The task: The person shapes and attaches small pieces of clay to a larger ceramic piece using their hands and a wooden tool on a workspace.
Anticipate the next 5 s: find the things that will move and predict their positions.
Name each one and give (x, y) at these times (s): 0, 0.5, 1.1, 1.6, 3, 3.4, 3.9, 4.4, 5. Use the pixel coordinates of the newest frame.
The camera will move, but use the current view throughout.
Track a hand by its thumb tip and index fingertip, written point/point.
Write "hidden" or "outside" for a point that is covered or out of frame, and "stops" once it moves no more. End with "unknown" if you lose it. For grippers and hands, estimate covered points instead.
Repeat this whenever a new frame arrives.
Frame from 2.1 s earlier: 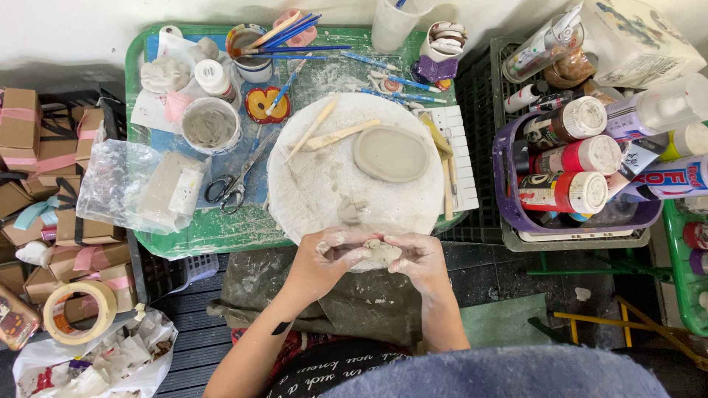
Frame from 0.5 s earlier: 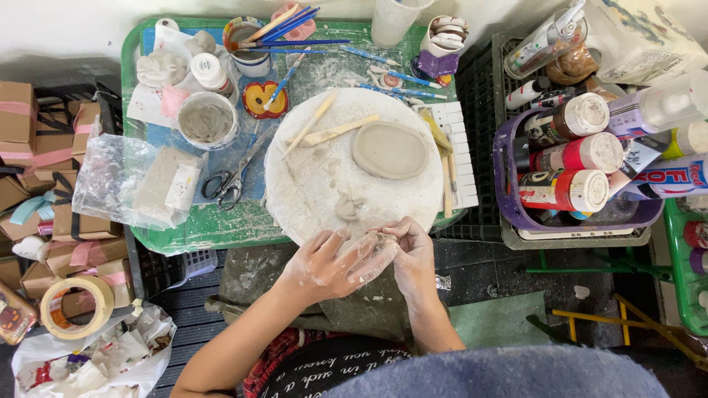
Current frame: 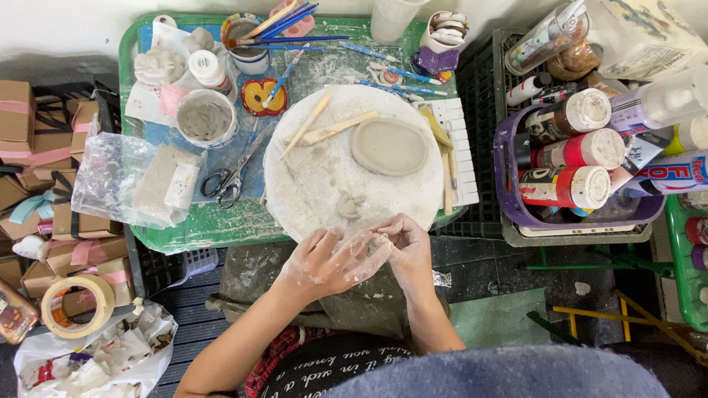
hand-sized lump of grey clay: (379, 240) (390, 236) (385, 241) (372, 237) (380, 248) (377, 243) (364, 240) (362, 254) (402, 228)
left hand: (358, 248)/(388, 245) (347, 249)/(335, 231) (345, 246)/(345, 224) (341, 256)/(348, 252) (364, 263)/(370, 241) (358, 302)/(371, 213) (388, 320)/(357, 190) (391, 311)/(355, 186) (347, 252)/(329, 193)
right hand: (374, 237)/(387, 236) (397, 220)/(393, 216) (378, 251)/(382, 225) (366, 251)/(373, 228) (379, 243)/(380, 235) (376, 240)/(381, 229) (362, 240)/(369, 224) (372, 247)/(371, 239) (398, 225)/(395, 217)

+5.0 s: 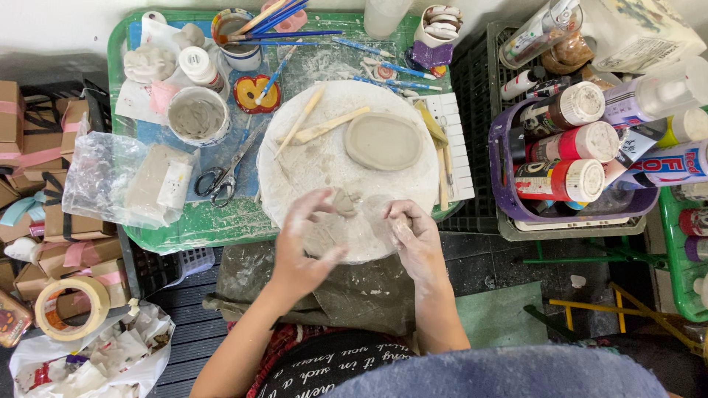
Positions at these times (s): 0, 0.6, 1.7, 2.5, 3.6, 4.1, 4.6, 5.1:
hand-sized lump of grey clay: (399, 224) (416, 205) hidden hidden hidden hidden (388, 218) (391, 208)
left hand: (344, 249)/(326, 190) (323, 217)/(320, 189) (342, 226)/(339, 196) (340, 220)/(342, 197) stops
right hand: (395, 222)/(392, 214) (429, 206)/(415, 195) (409, 196)/(398, 202) (365, 206)/(355, 193) (371, 207)/(355, 186) (371, 213)/(362, 188) (377, 226)/(363, 195) (371, 207)/(362, 189)

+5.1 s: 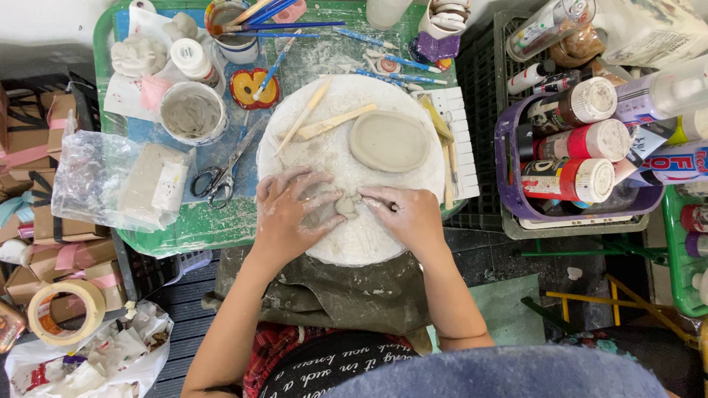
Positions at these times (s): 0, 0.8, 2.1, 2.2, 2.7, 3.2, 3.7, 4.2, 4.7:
left hand: (341, 221)/(340, 199) (341, 221)/(339, 199) (341, 222)/(338, 197) (343, 225)/(339, 195) (359, 254)/(357, 196) (358, 250)/(352, 196) (360, 250)/(352, 196) (361, 252)/(354, 198) (362, 262)/(354, 198)

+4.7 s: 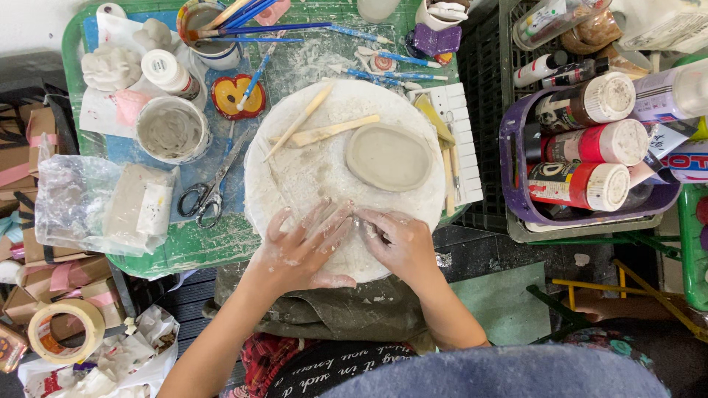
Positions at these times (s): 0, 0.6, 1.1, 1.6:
hand-sized lump of grey clay: (382, 234) (382, 236) (417, 224) (419, 205)
left hand: (358, 281)/(347, 216) (343, 260)/(328, 218) (349, 268)/(340, 222) (312, 239)/(304, 226)
right hand: (363, 227)/(359, 210) (367, 226)/(359, 210) (398, 212)/(400, 207) (405, 207)/(409, 191)

